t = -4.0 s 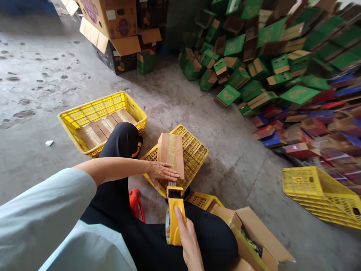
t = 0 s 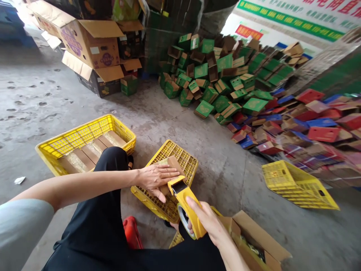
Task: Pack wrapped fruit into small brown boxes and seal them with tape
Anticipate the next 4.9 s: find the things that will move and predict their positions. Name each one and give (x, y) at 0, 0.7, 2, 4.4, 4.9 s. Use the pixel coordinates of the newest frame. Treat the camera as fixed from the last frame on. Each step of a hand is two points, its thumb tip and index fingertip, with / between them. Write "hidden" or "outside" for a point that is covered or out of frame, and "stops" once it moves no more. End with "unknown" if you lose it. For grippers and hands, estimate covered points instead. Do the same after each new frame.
small brown cardboard box: (168, 175) (171, 177) (169, 176) (156, 179) (156, 179)
yellow tape dispenser: (188, 208) (190, 221) (187, 223) hidden (165, 179)
left hand: (164, 201)/(181, 176) (164, 201)/(181, 182) (165, 213)/(184, 189) (157, 162)/(159, 158) (157, 166)/(160, 159)
right hand: (185, 194)/(186, 210) (190, 209)/(187, 222) (190, 217)/(185, 228) unknown

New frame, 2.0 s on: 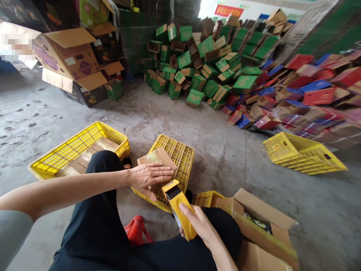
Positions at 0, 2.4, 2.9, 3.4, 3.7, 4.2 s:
small brown cardboard box: (157, 167) (151, 174) stops
yellow tape dispenser: (179, 209) hidden (158, 172) (161, 178) (160, 179) (159, 180)
left hand: (156, 203)/(173, 177) (148, 157)/(151, 154) (148, 161)/(152, 154) (149, 169)/(152, 155) (148, 174)/(153, 157) (148, 177)/(155, 161)

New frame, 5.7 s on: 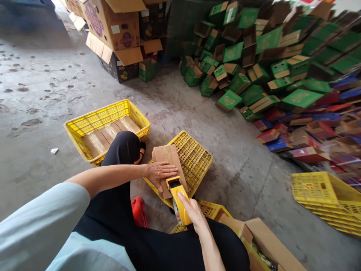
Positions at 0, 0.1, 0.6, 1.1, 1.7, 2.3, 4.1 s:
small brown cardboard box: (169, 169) (170, 169) (169, 170) (171, 167) (172, 157) stops
yellow tape dispenser: (179, 201) (180, 201) (181, 214) (180, 208) (179, 194) (179, 208) (191, 197)
left hand: (167, 188)/(177, 175) (167, 189)/(177, 174) (164, 190)/(178, 176) (166, 192)/(180, 178) (167, 183)/(180, 171) (167, 192)/(181, 182) (165, 196)/(174, 188)
right hand: (178, 192)/(177, 204) (178, 191)/(177, 203) (181, 204)/(180, 217) (180, 195)/(177, 208) (180, 186)/(177, 197) (181, 198)/(176, 209) (191, 191)/(188, 195)

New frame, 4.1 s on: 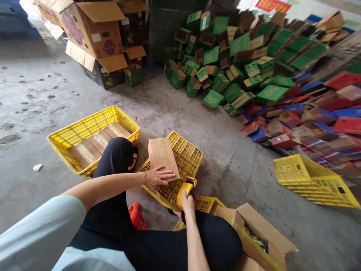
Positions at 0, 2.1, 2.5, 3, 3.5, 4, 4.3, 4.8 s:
small brown cardboard box: (163, 160) (165, 177) (165, 176) (166, 182) stops
yellow tape dispenser: (186, 193) (191, 169) stops
left hand: (160, 196)/(168, 186) (156, 158)/(152, 153) (157, 159)/(153, 153) (160, 171)/(155, 157) (161, 184)/(168, 175) (157, 176)/(159, 163) (160, 179)/(160, 163) (163, 194)/(167, 177)
right hand: (185, 187)/(182, 192) (192, 174)/(192, 172) (183, 175)/(184, 175) (191, 185)/(190, 184) (163, 184)/(168, 174) (172, 187)/(182, 181) (173, 187)/(185, 182) (159, 191)/(168, 179)

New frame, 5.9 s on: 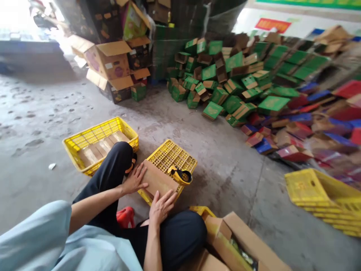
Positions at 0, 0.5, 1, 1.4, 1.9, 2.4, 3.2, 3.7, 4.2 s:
left hand: (148, 182)/(147, 166) (151, 179)/(149, 163) (145, 186)/(152, 178) (146, 179)/(153, 172) (146, 179)/(155, 170) (147, 176)/(151, 167) (145, 189)/(151, 175) (146, 183)/(150, 174) (155, 186)/(159, 179)
right hand: (160, 192)/(174, 189) (160, 186)/(176, 185) (147, 186)/(153, 180) (147, 181)/(152, 174) (151, 175)/(156, 170) (163, 185)/(170, 181) (152, 189)/(160, 183) (158, 195)/(166, 188) (160, 188)/(165, 183)

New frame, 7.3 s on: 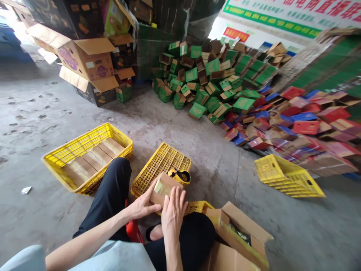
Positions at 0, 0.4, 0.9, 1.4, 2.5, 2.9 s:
small brown cardboard box: (167, 193) (165, 189) (171, 197) (165, 194) (159, 192) (159, 190)
left hand: (160, 207)/(155, 179) (154, 192)/(156, 178) (155, 192)/(157, 192) (146, 182)/(144, 180) (155, 203)/(162, 192) (144, 194)/(149, 182)
right hand: (166, 198)/(173, 187) (150, 196)/(155, 183) (165, 206)/(175, 192) (181, 206)/(189, 198) unknown

